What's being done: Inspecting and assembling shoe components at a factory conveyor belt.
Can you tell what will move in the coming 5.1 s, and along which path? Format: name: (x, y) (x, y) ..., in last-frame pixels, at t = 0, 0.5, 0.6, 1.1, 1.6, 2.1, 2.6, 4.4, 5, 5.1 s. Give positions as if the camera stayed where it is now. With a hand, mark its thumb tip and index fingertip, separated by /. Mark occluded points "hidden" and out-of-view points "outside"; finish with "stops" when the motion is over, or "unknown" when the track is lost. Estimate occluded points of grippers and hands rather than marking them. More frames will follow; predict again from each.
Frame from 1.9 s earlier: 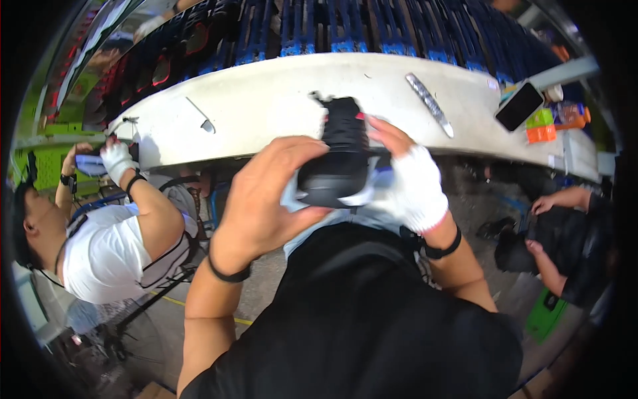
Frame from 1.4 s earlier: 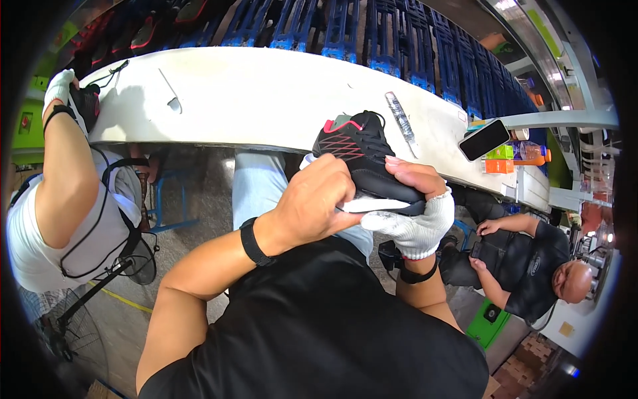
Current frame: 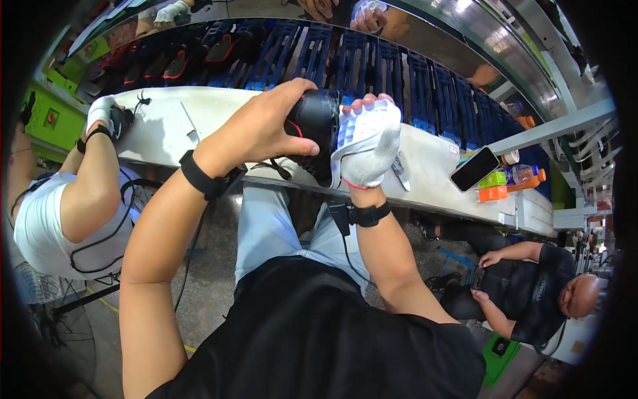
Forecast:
black and red sneaker with white sole: (324, 135) (359, 146) (362, 146) (351, 156) (297, 175) (267, 181) (341, 199) hidden hidden hidden
left hand: (309, 149)/(316, 93) (345, 155)/(358, 102) (345, 158)/(360, 104) (332, 164)/(380, 124) (306, 242)/(311, 143) (264, 218)/(258, 173) (246, 146)/(245, 134) (274, 157)/(264, 164) (468, 309)/(494, 254) (481, 329)/(505, 284)
right hand: (392, 125)/(383, 96) (409, 128)/(397, 97) (410, 133)/(400, 104) (359, 158)/(390, 137) (302, 205)/(326, 199) (275, 207)/(300, 152) (320, 252)/(377, 182) outside outside (439, 7)/(440, 8)

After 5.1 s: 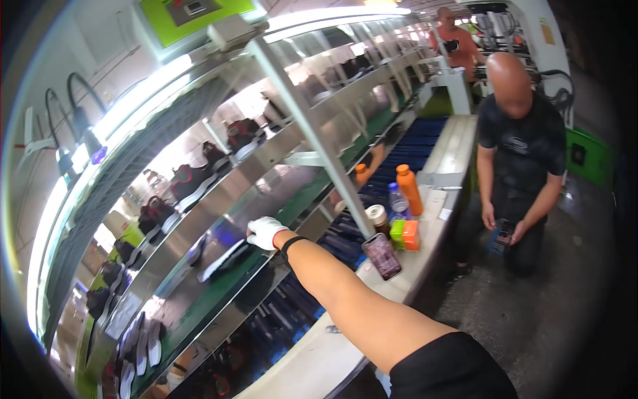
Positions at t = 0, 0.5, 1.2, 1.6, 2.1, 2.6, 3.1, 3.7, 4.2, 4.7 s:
white shoe sole: (225, 259) (243, 253) (251, 245) (237, 254) (248, 244) (250, 244) (257, 236) (256, 243) (251, 242) (261, 237)
black and red shoe upper on a last: hidden hidden hidden hidden hidden hidden (241, 345) (259, 338) (271, 333) (346, 355)
left hand: outside/(293, 388) (345, 388)/(358, 371) (230, 326)/(243, 326) (155, 355)/(155, 354) (155, 370)/(153, 369) outside (254, 393)/(258, 377) (259, 322)/(251, 318) (276, 337)/(268, 318) (357, 354)/(332, 337)
right hand: (250, 239)/(253, 235) (261, 233)/(263, 231) (265, 236)/(273, 231) (253, 242)/(261, 235) (257, 238)/(266, 232) (266, 234)/(275, 225) (267, 230)/(278, 213) (271, 231)/(277, 227) (268, 229)/(276, 221) (277, 232)/(282, 224)

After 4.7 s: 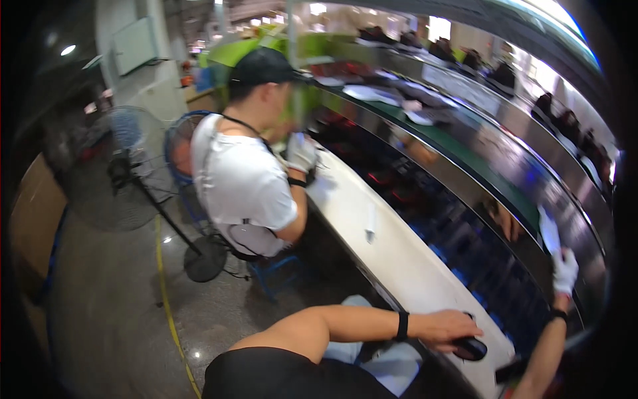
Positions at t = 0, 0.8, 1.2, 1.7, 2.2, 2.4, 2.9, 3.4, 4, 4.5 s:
white shoe sole: (549, 231) (440, 350) (433, 346) (430, 346) (413, 326) (408, 327) (401, 329) (437, 350) (433, 359) (430, 338)
black and red shoe upper on a last: (465, 345) (462, 316) (463, 316) (462, 316) (456, 309) (450, 312) (442, 316) (457, 325) (449, 329) (441, 312)
left hand: (454, 348)/(479, 328) (426, 330)/(445, 314) (427, 344)/(423, 331) (424, 347)/(419, 328) (409, 336)/(439, 292) (408, 341)/(427, 304) (400, 328)/(413, 302) (424, 357)/(436, 336) (421, 366)/(432, 340) (403, 315)/(426, 297)
right hand: (555, 251)/(559, 254) (455, 360)/(455, 352) (430, 356)/(443, 352) (424, 353)/(444, 355) (412, 333)/(428, 340) (401, 339)/(417, 335) (405, 342)/(418, 339) (425, 356)/(460, 338) (425, 362)/(453, 347) (495, 339)/(483, 328)

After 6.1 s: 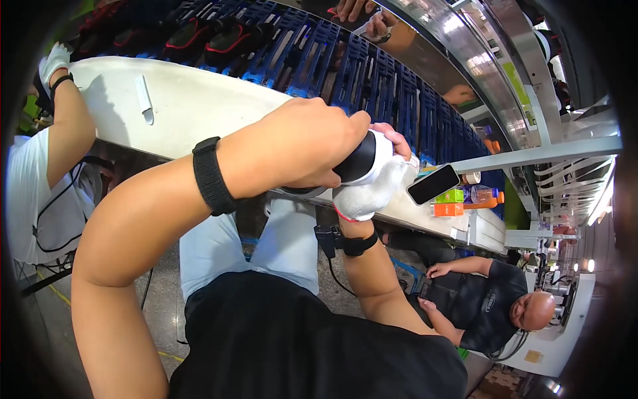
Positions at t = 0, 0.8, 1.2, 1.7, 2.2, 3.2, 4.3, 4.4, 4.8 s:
white shoe sole: (379, 160) (298, 211) (217, 215) (277, 218) (345, 207) outside (535, 13) (535, 13) hidden
black and red shoe upper on a last: (351, 158) (294, 173) (236, 173) (285, 173) (363, 180) outside hidden hidden hidden
black and red shoe upper on a last: (235, 40) (235, 40) (235, 40) (235, 40) (235, 40) (259, 45) (227, 120) (227, 118) (311, 181)
left hand: (326, 171)/(340, 132) (273, 247)/(322, 158) (229, 224)/(234, 163) (288, 230)/(262, 130) (251, 154)/(240, 159) (242, 74)/(234, 49) (266, 136)/(269, 105) (276, 134)/(282, 105) (286, 161)/(298, 119)
right hand: (399, 161)/(386, 131) (290, 205)/(323, 187) (243, 217)/(264, 200) (286, 236)/(331, 157) (360, 211)/(395, 174) (518, 6)/(532, 20) outside outside outside

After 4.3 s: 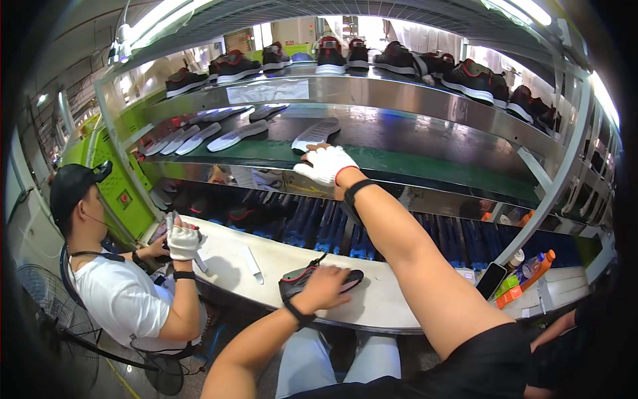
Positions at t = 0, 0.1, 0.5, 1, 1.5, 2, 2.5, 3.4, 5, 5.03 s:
white shoe sole: (316, 135) (322, 138) (338, 156) (407, 332) (379, 341) (373, 335) (342, 335) (333, 342) (393, 334) (395, 335)
black and red shoe upper on a last: (317, 282) (317, 281) (369, 306) (368, 305) (383, 308) (380, 298) (380, 300) (354, 314) (380, 314) (378, 312)
left hand: (345, 291)/(344, 269) (353, 289)/(353, 267) (359, 302)/(360, 276) (359, 327)/(355, 311) (374, 350)/(356, 340) (366, 346)/(343, 338) (343, 351)/(342, 304) (319, 354)/(302, 320) (371, 341)/(367, 324) (363, 336)/(362, 320)
right hand: (300, 168)/(308, 157) (293, 170)/(304, 159) (348, 185)/(353, 176) (429, 324)/(422, 316) (378, 354)/(394, 343) (371, 350)/(392, 341) (343, 348)/(358, 338) (347, 350)/(356, 338) (409, 332)/(422, 316) (413, 330)/(425, 314)

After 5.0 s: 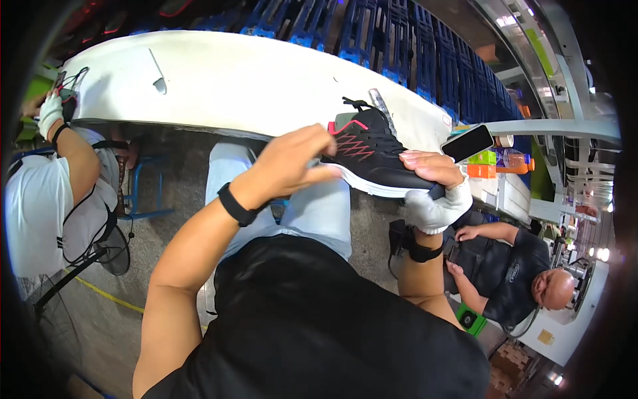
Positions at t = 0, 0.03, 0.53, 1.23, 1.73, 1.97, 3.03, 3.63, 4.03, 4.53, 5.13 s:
white shoe sole: (377, 187) (374, 183) (352, 117) (356, 87) (386, 114) (387, 103) (252, 169) (303, 179) (381, 177) (424, 141) hidden
black and red shoe upper on a last: (371, 152) (371, 150) (307, 112) (322, 85) (360, 100) (353, 96) (265, 130) (308, 135) (392, 148) (435, 108) hidden
left hand: (328, 176)/(327, 150) (318, 166)/(319, 143) (297, 143)/(310, 83) (313, 107)/(316, 47) (360, 98)/(373, 52) (355, 97)/(383, 50) (257, 176)/(249, 121) (322, 189)/(272, 86) (264, 84)/(256, 89) (280, 102)/(271, 105) (274, 102)/(265, 106)
right hand: (400, 189)/(421, 168) (405, 185)/(425, 165) (334, 167)/(354, 64) (360, 56)/(357, 31) (413, 60)/(399, 47) (426, 72)/(405, 47) (275, 165)/(301, 117) (367, 139)/(371, 113) (412, 208)/(453, 154) (410, 149)/(465, 113) unknown

